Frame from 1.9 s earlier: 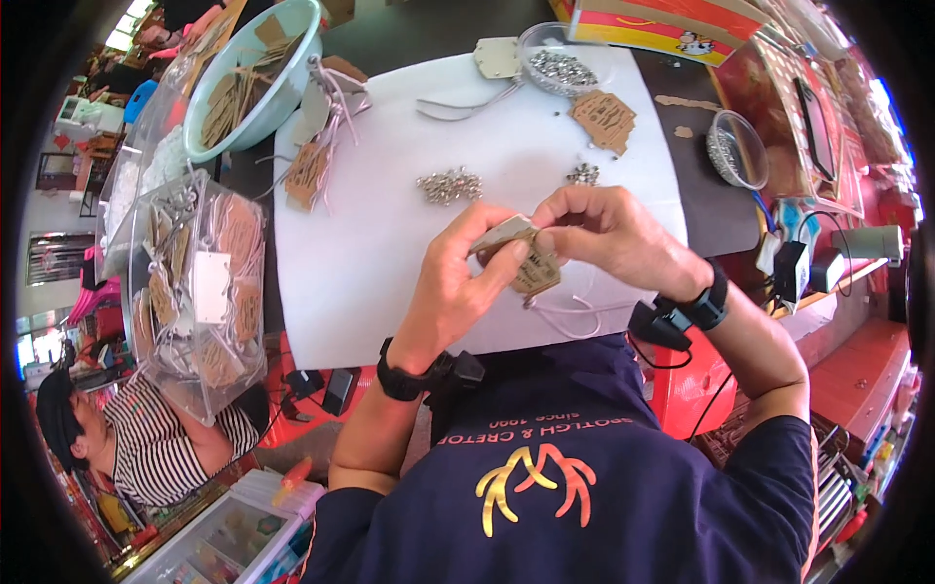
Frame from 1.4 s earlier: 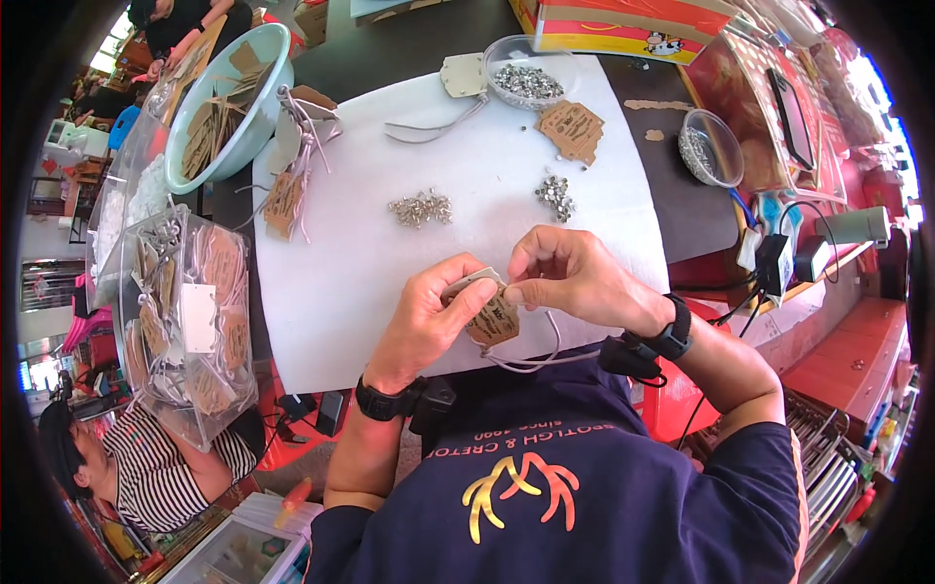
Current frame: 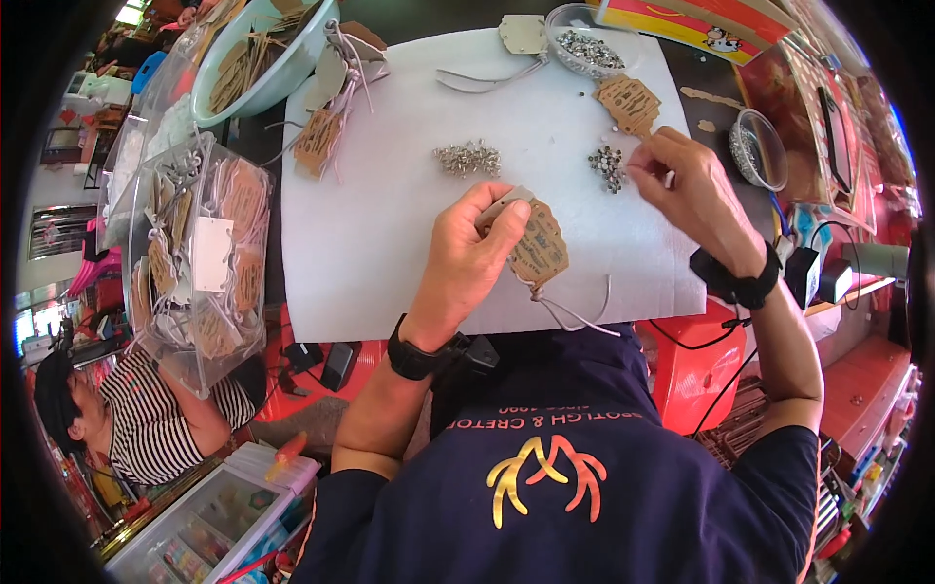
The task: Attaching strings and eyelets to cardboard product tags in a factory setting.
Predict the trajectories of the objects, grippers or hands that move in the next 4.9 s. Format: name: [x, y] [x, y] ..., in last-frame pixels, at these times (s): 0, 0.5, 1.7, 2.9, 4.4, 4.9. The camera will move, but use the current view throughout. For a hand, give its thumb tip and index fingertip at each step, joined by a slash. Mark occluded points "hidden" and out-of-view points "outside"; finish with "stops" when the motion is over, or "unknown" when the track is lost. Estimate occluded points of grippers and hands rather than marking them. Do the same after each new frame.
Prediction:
brown and white cardboard tag with grey string and metal rivets: [532, 241] [538, 238] [459, 181] [490, 207] [530, 238] [530, 233]
left hand: [525, 206]/[530, 203] [536, 204]/[536, 202] [424, 166]/[429, 154] [460, 178]/[470, 172] [518, 208]/[523, 201] [519, 205]/[524, 199]
right hand: [637, 177]/[641, 171] [565, 219]/[569, 209] [659, 254]/[661, 246] [605, 303]/[602, 292] [650, 211]/[655, 207] [655, 208]/[656, 205]

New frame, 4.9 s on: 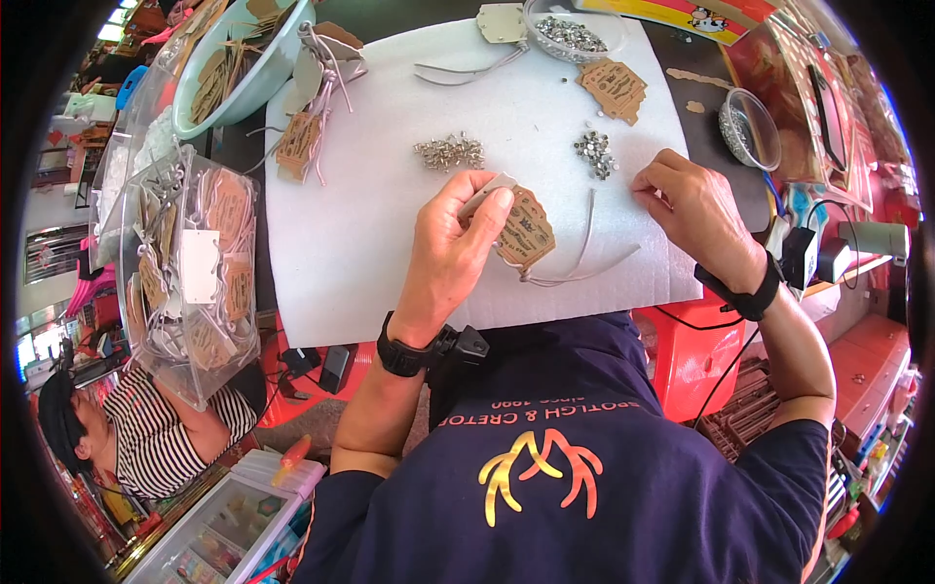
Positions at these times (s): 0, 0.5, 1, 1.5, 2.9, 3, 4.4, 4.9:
brown and white cardboard tag with grey string and metal rivets: [519, 225] [532, 222] [544, 222] [541, 224] [726, 209] [725, 209] [717, 211] [729, 205]
left hand: [505, 196]/[510, 190] [526, 195]/[527, 186] [537, 193]/[536, 188] [535, 195]/[533, 194] [526, 206]/[518, 177] [526, 206]/[517, 178] [527, 219]/[525, 194] [531, 218]/[531, 196]
right hand: [646, 193]/[648, 190] [612, 202]/[619, 197] [565, 203]/[573, 194] [554, 203]/[557, 191] [742, 187]/[739, 194] [739, 187]/[737, 194] [731, 210]/[737, 205] [743, 211]/[746, 206]

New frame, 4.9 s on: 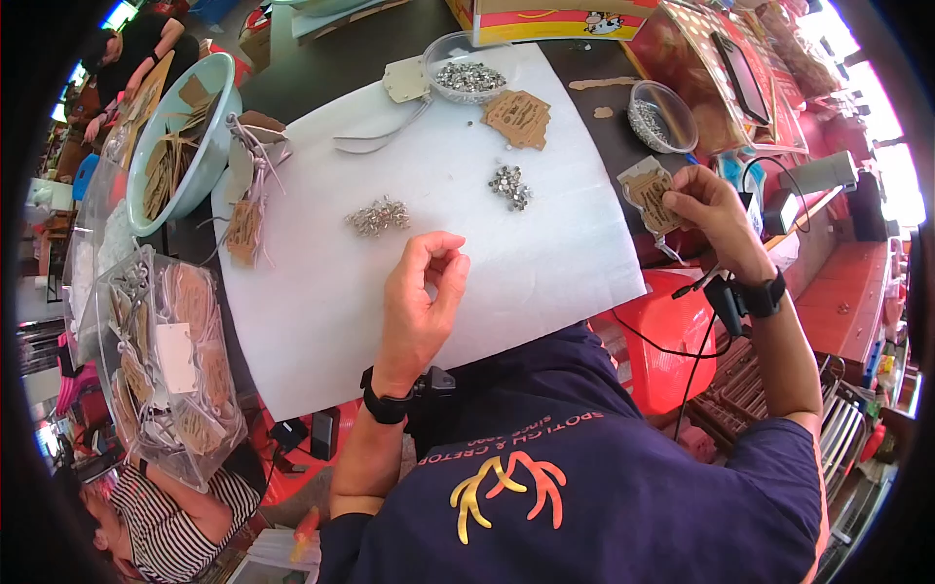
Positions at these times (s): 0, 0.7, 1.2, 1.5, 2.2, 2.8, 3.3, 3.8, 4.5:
brown and white cardboard tag with grey string and metal rivets: [652, 197] [438, 277] [400, 326] [399, 325] [398, 312] [413, 300] [422, 277] stops
left hand: [459, 263]/[455, 243] [427, 274]/[439, 257] [396, 324]/[403, 311] [395, 323]/[401, 308] [390, 309]/[400, 295] [405, 296]/[416, 282] [416, 271]/[417, 251] [430, 273]/[424, 258] [430, 274]/[423, 260]
right hand: [666, 198]/[669, 192] [488, 186]/[484, 189] [459, 162]/[462, 158] [419, 215]/[432, 209] [455, 174]/[454, 172] [440, 198]/[445, 195] [447, 247]/[447, 250] [454, 256]/[456, 259] [451, 262]/[451, 267]

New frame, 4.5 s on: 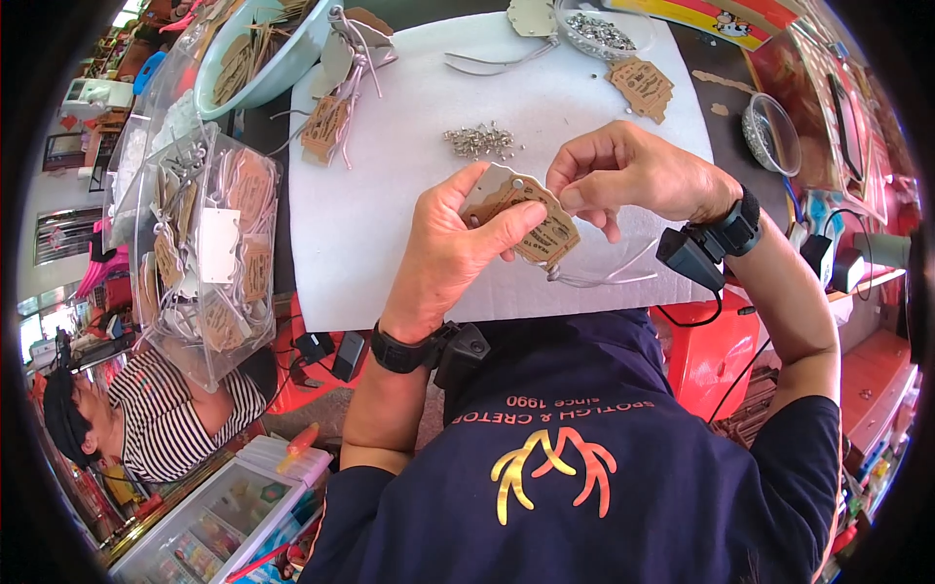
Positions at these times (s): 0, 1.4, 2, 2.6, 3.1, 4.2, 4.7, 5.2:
brown and white cardboard tag with grey string and metal rivets: [526, 215] [520, 215] [521, 216] [521, 216] [520, 207] [527, 196] [529, 196] [537, 199]
left hand: [539, 209]/[530, 193] [537, 213]/[536, 204] [538, 217]/[538, 208] [536, 215]/[536, 208] [535, 204]/[537, 195] [547, 192]/[545, 181] [550, 193]/[549, 182] [557, 196]/[552, 182]
right hand: [565, 202]/[558, 209] [640, 128]/[642, 125] [628, 116]/[626, 107] [635, 104]/[631, 99] [646, 112]/[640, 102] [570, 198]/[578, 189] [571, 198]/[578, 188] [577, 196]/[576, 186]

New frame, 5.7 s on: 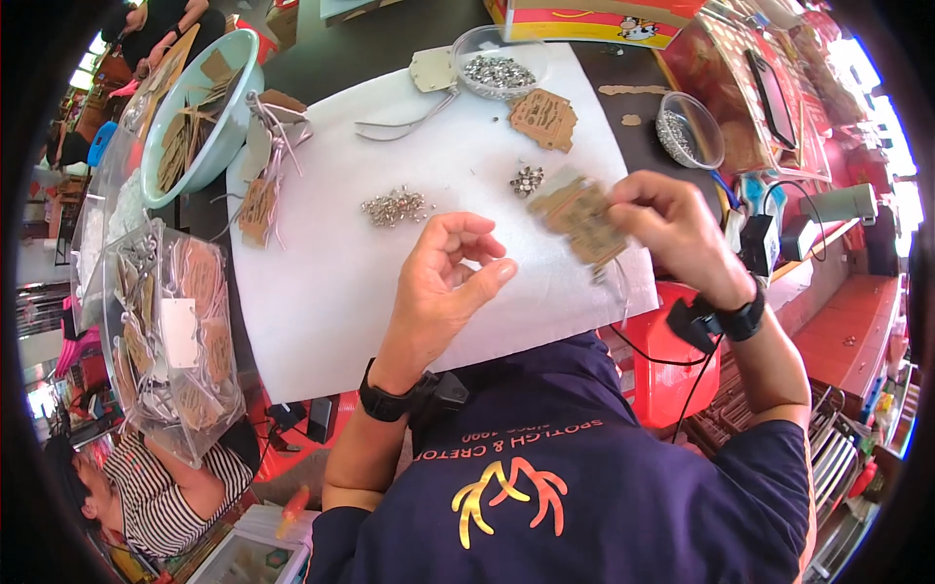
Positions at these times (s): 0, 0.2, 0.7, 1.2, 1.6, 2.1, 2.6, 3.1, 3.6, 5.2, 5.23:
brown and white cardboard tag with grey string and metal rivets: [579, 218] [673, 182] [665, 195] [665, 196] [662, 196] [671, 202] [491, 226] [367, 264] [362, 267] [381, 234] [381, 235]
left hand: [509, 269]/[489, 227] [488, 259]/[470, 223] [479, 266]/[469, 235] [482, 268]/[468, 235] [473, 267]/[463, 237] [484, 262]/[482, 243] [529, 253]/[523, 210] [400, 268]/[392, 247] [393, 272]/[386, 250] [408, 252]/[405, 225] [410, 253]/[407, 225]
right hand: [615, 214]/[609, 214] [693, 183]/[690, 191] [685, 196]/[695, 208] [684, 195]/[694, 206] [682, 203]/[689, 202] [696, 231]/[692, 214] [552, 264]/[547, 200] [486, 198]/[486, 186] [447, 197]/[451, 191] [453, 223]/[454, 222] [448, 228]/[449, 229]

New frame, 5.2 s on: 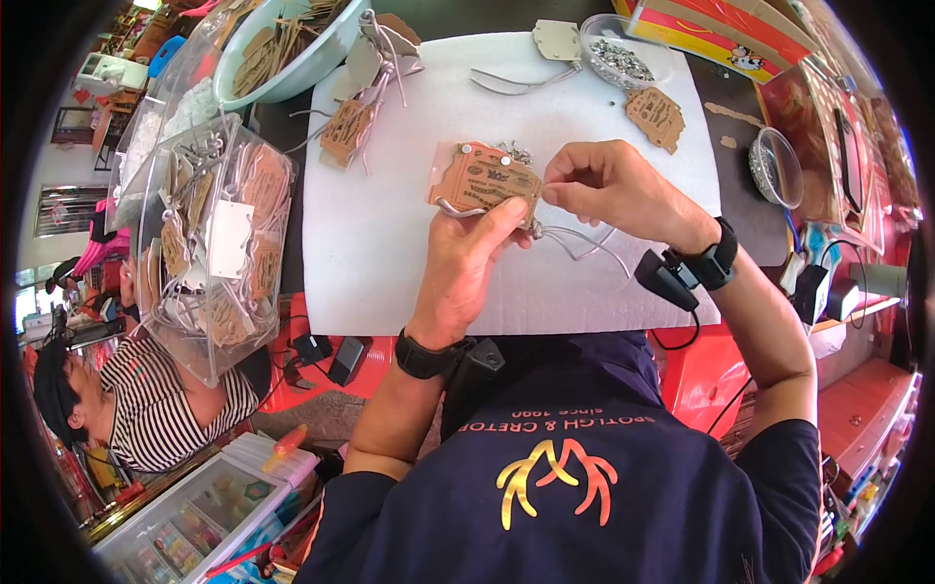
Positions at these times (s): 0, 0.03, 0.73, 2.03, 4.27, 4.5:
left hand: [514, 205]/[514, 177] [517, 205]/[517, 178] [530, 217]/[542, 189] [536, 206]/[534, 181] [527, 212]/[519, 182] [522, 208]/[517, 181]
right hand: [560, 189]/[558, 189] [555, 193]/[552, 194] [561, 201]/[548, 211] [561, 193]/[549, 206] [635, 144]/[638, 142] [631, 140]/[634, 141]

